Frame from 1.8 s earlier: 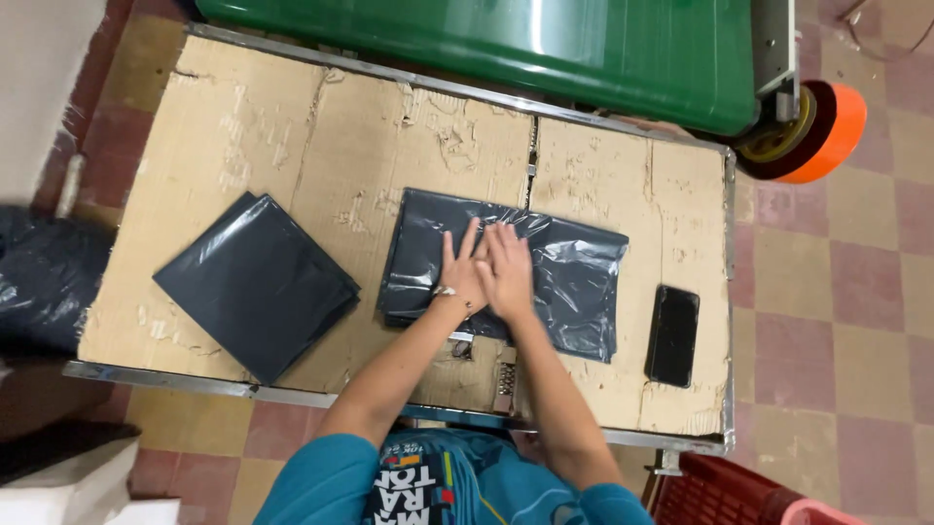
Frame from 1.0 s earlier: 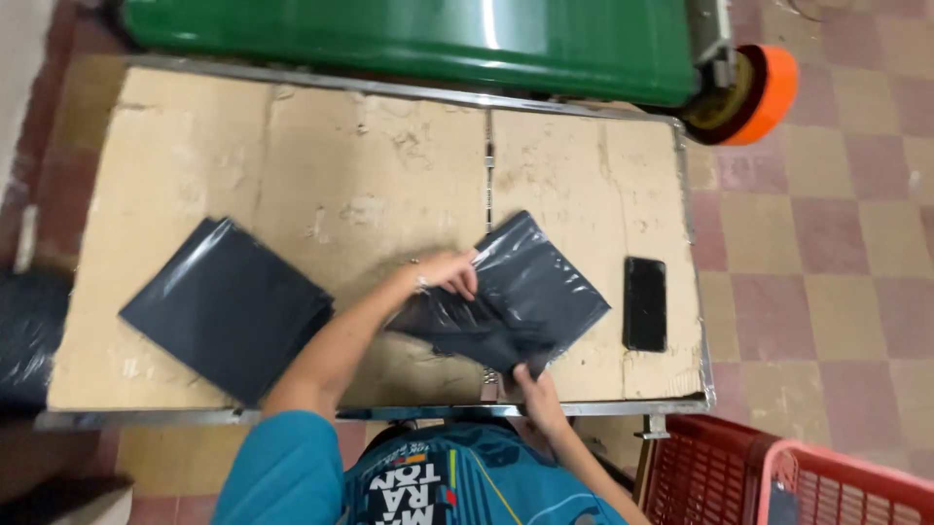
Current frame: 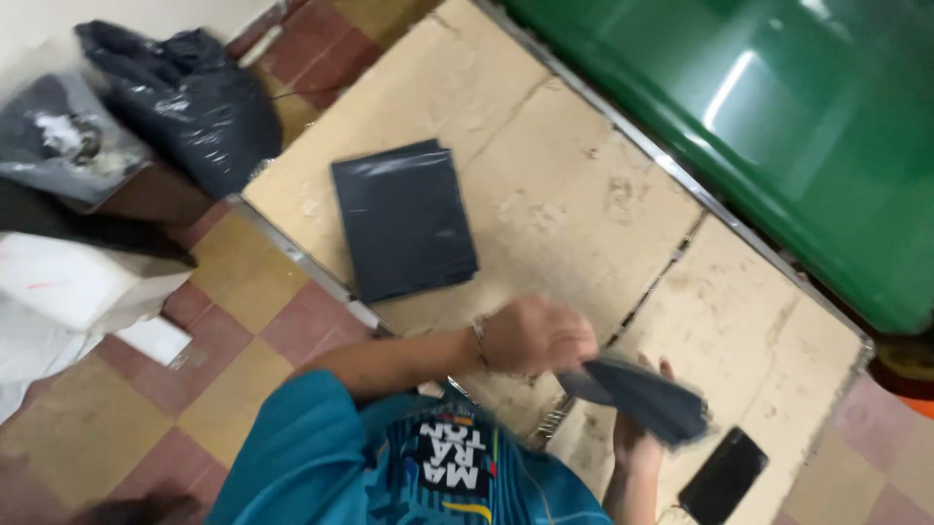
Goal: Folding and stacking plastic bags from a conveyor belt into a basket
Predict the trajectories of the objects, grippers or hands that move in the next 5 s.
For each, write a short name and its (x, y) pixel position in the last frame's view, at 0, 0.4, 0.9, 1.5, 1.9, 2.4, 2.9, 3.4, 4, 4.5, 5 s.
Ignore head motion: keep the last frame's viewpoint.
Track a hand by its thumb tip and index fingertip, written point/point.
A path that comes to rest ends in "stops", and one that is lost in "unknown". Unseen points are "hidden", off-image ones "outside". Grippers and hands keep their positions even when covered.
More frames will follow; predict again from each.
black plastic bag: (639, 397) (412, 222) (412, 221) (433, 336) outside outside outside hidden hidden hidden hidden
left hand: (592, 365)/(587, 351) (391, 157)/(383, 144) (412, 177)/(400, 152) (424, 305)/(461, 291) (580, 504)/(600, 498) (573, 488)/(579, 481) (578, 521)/(588, 517) (512, 449)/(507, 445) (400, 312)/(397, 309) (465, 261)/(454, 260) (460, 255)/(432, 257)
right hand: (623, 401)/(631, 382) (444, 266)/(460, 254) (349, 286)/(366, 252) (461, 361)/(482, 327) outside outside outside outside (561, 339)/(601, 337) (536, 347)/(561, 298) (843, 518)/(856, 397)

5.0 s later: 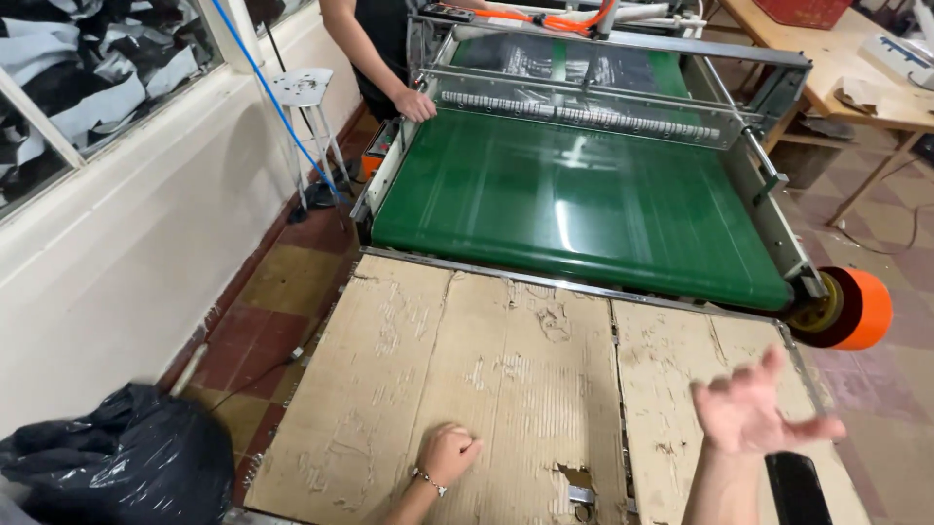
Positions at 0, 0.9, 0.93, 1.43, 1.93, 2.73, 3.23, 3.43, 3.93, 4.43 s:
black plastic bag: (511, 61) (511, 61) (511, 61) (513, 167) (464, 249) (469, 326) (461, 323) (464, 307) (460, 315) (463, 352)
black plastic bag: (610, 70) (610, 70) (610, 70) (649, 206) (651, 246) (653, 293) stops
left hand: (477, 439)/(455, 455) (497, 322)/(491, 335) (497, 313)/(491, 327) (455, 267)/(465, 275) (427, 406)/(414, 382) (380, 390)/(350, 389) (350, 451)/(338, 455) (426, 397)/(408, 372) (478, 374)/(467, 344) (362, 325)/(384, 340)
right hand: (846, 428)/(775, 350) (684, 350)/(649, 345) (680, 343)/(646, 338) (649, 291)/(627, 296) unknown

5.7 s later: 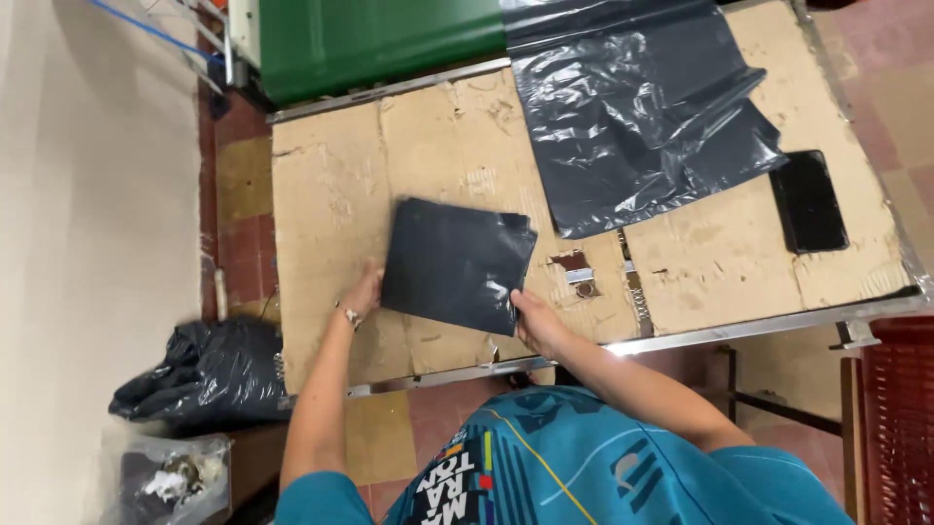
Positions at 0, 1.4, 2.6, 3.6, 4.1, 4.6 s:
black plastic bag: (457, 267) (396, 268) stops
black plastic bag: (635, 95) (640, 20) (579, 165) (609, 192) (604, 208) (642, 210)
left hand: (383, 256)/(390, 261) (587, 223)/(576, 219) (489, 154)/(477, 151) (468, 150)/(490, 142) (522, 206)/(496, 185) (648, 267)/(629, 276)
right hand: (502, 289)/(494, 296) (756, 70)/(744, 64) (656, 72)/(676, 69) (728, 155)/(726, 145) (728, 232)/(715, 219) (622, 288)/(615, 269)

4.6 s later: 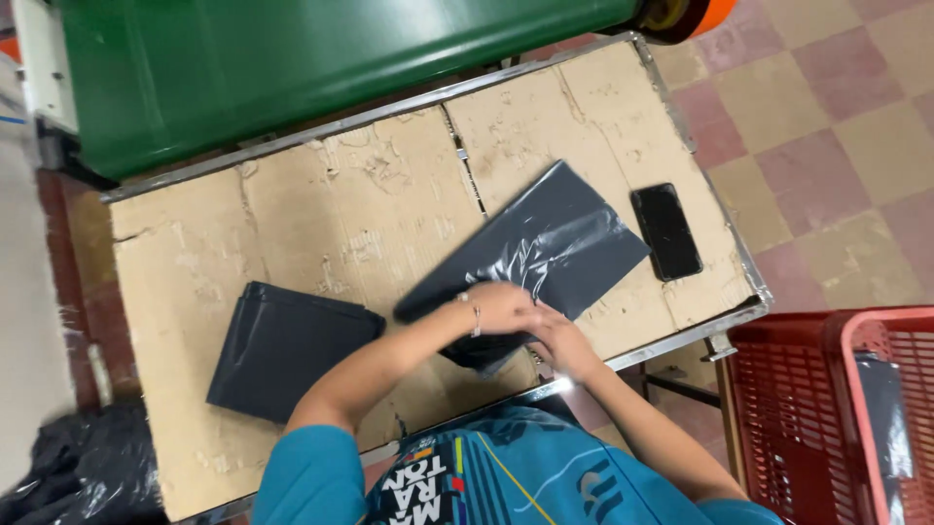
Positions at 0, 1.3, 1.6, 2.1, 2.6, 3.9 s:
black plastic bag: (528, 262) (528, 303) (290, 359) (291, 365) (308, 360) (867, 423)
left hand: (541, 317)/(528, 323) (447, 349)/(427, 337) (225, 355)/(192, 347) (257, 333)/(219, 321) (268, 328)/(245, 322) (639, 409)/(637, 395)
right hand: (521, 340)/(514, 320) (527, 302)/(530, 298) (350, 372)/(350, 352) (338, 397)/(327, 364) (330, 458)/(306, 419) (898, 453)/(889, 448)

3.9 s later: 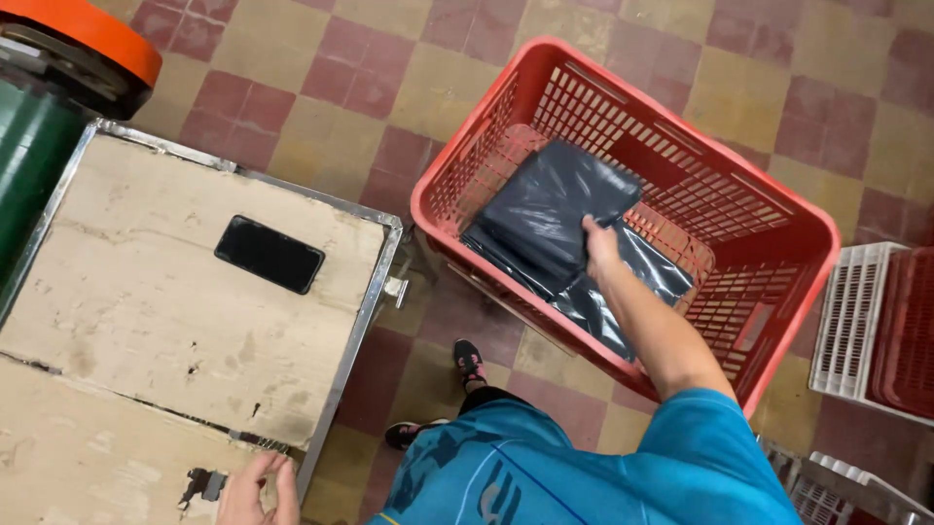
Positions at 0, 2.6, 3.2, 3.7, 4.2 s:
left hand: (285, 463)/(277, 453) outside outside outside outside

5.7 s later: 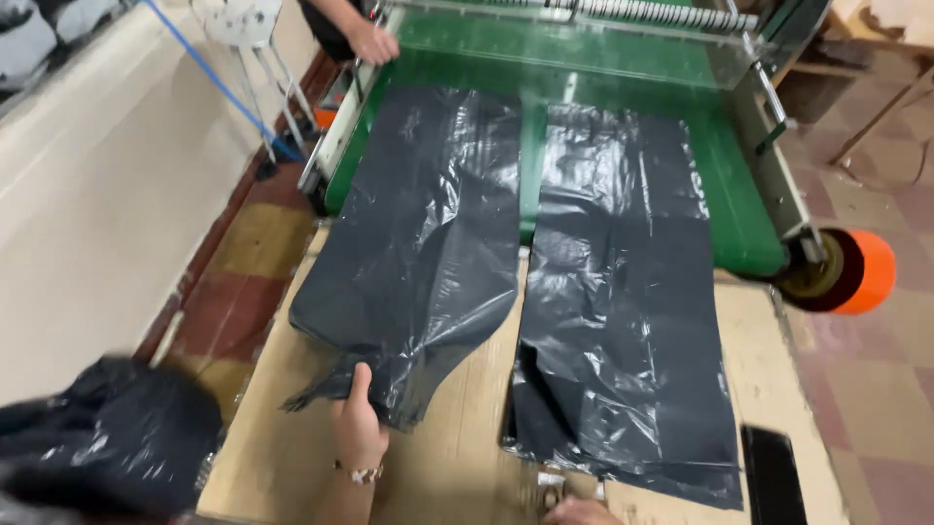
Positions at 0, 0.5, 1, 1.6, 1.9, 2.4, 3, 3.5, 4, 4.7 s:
black plastic bag: (416, 255) (369, 487) (404, 356) (399, 359) (403, 347) (400, 388) (390, 425) (403, 448) (418, 500) (424, 462)
black plastic bag: (620, 299) (620, 299) (620, 299) (620, 299) (620, 299) (620, 299) (620, 299) (620, 299) (620, 299) (612, 369)
left hand: (358, 367)/(356, 351) (331, 502)/(287, 481) (312, 429)/(286, 438) (383, 407)/(360, 386) (439, 391)/(428, 367) (287, 349)/(342, 343) (396, 395)/(387, 362) (346, 515)/(338, 453) (374, 458)/(381, 466) (473, 452)/(470, 408)
right hand: (560, 498)/(543, 477) outside/(492, 519) (505, 396)/(512, 394) (515, 372)/(527, 361) (479, 287)/(492, 249) (486, 386)/(487, 383) (404, 422)/(414, 383) (457, 435)/(472, 395) outside (688, 491)/(743, 499)

